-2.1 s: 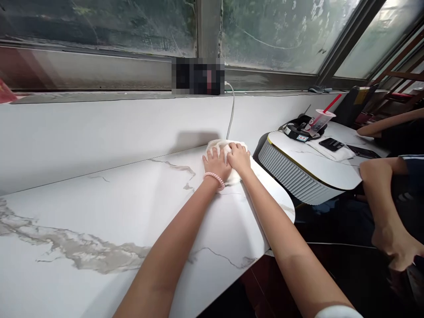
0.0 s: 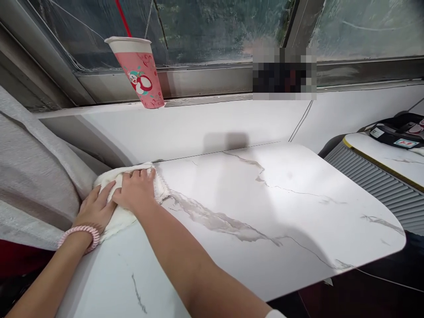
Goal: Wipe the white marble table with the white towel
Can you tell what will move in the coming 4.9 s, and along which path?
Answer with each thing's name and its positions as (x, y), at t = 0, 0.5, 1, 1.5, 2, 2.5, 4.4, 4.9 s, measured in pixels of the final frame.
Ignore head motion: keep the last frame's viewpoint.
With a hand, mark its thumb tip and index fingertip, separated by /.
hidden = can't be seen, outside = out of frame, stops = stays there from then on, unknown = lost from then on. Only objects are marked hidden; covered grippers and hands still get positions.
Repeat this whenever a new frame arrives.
white towel: (125, 196) (127, 192) (176, 171) (261, 159) (285, 158) (283, 160) (131, 188) (131, 186)
left hand: (114, 190)/(113, 183) (119, 193)/(123, 185) unknown
right hand: (117, 189)/(127, 177) (121, 186)/(127, 173) (176, 165)/(176, 155) (264, 151)/(260, 144) (290, 149)/(288, 144) (288, 152)/(284, 147) (129, 177)/(135, 163) (131, 178)/(136, 170)

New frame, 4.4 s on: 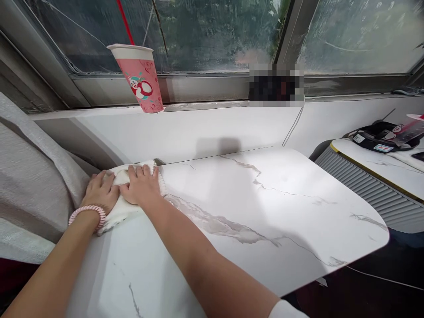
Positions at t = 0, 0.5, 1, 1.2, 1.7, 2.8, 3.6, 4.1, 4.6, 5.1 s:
white towel: (126, 193) (126, 192) (165, 184) (200, 173) (272, 163) (278, 175) (96, 228) (181, 197) (307, 186) (308, 187)
right hand: (124, 182)/(130, 167) (126, 183)/(131, 175) (166, 173)/(164, 163) (201, 165)/(196, 156) (274, 154)/(268, 146) (282, 168)/(279, 159) (88, 221)/(100, 200) (184, 187)/(179, 174) (307, 177)/(300, 165) (313, 179)/(306, 167)

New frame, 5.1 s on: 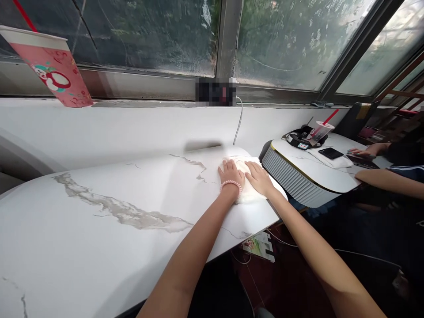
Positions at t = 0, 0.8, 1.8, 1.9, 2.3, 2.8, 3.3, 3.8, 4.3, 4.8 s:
white towel: (244, 179) (242, 189) outside outside (176, 217) (267, 201) (123, 283) outside (104, 238) (257, 195)
left hand: (238, 170)/(231, 160) (237, 179)/(230, 168) unknown
right hand: (246, 172)/(244, 163) (245, 182)/(244, 171) outside outside (171, 206)/(165, 189) (269, 195)/(269, 184) (112, 280)/(125, 237) outside (99, 233)/(96, 212) (254, 185)/(250, 174)

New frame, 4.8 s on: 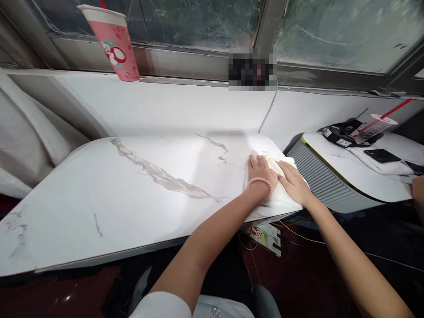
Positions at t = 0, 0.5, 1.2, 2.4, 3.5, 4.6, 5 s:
white towel: (276, 184) (273, 167) (161, 175) (142, 165) (240, 147) (164, 154) (123, 158)
left hand: (271, 169)/(260, 156) (270, 157)/(263, 147) (155, 164)/(152, 153) unknown
right hand: (276, 174)/(273, 163) (275, 161)/(274, 152) (159, 167)/(163, 153) (141, 157)/(142, 147) (244, 140)/(246, 133) unknown

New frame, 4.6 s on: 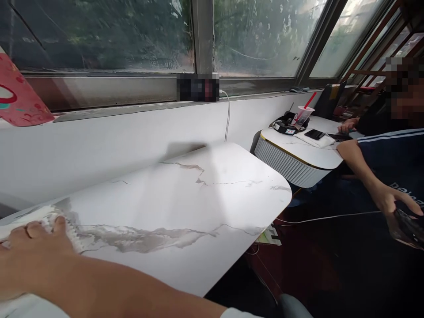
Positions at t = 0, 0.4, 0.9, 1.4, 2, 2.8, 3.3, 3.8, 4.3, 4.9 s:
white towel: (126, 203) (56, 236) (212, 164) (236, 161) (225, 162) (0, 284) (91, 228) (233, 170) (240, 170) (154, 204)

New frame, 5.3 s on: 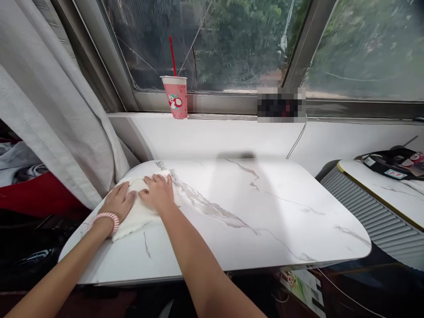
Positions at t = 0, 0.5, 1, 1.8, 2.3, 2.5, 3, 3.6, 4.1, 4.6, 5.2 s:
white towel: (139, 203) (197, 188) (313, 205) (163, 207) (141, 246) (210, 224) (331, 225) (275, 196) (137, 215) (153, 196) (276, 183)
left hand: (134, 191)/(136, 181) (193, 178)/(185, 170) (309, 193)/(295, 178) (158, 195)/(157, 183) (143, 234)/(132, 215) (210, 215)/(199, 199) (335, 217)/(321, 194) (277, 188)/(273, 175) (130, 208)/(135, 192) (147, 189)/(151, 176) (276, 177)/(267, 166)
right hand: (142, 190)/(143, 180) (199, 176)/(196, 168) (316, 193)/(308, 182) (166, 193)/(169, 184) (139, 226)/(136, 210) (211, 208)/(203, 195) (339, 211)/(332, 198) (283, 185)/(282, 177) (138, 199)/(146, 187) (154, 182)/(156, 177) (281, 175)/(276, 167)

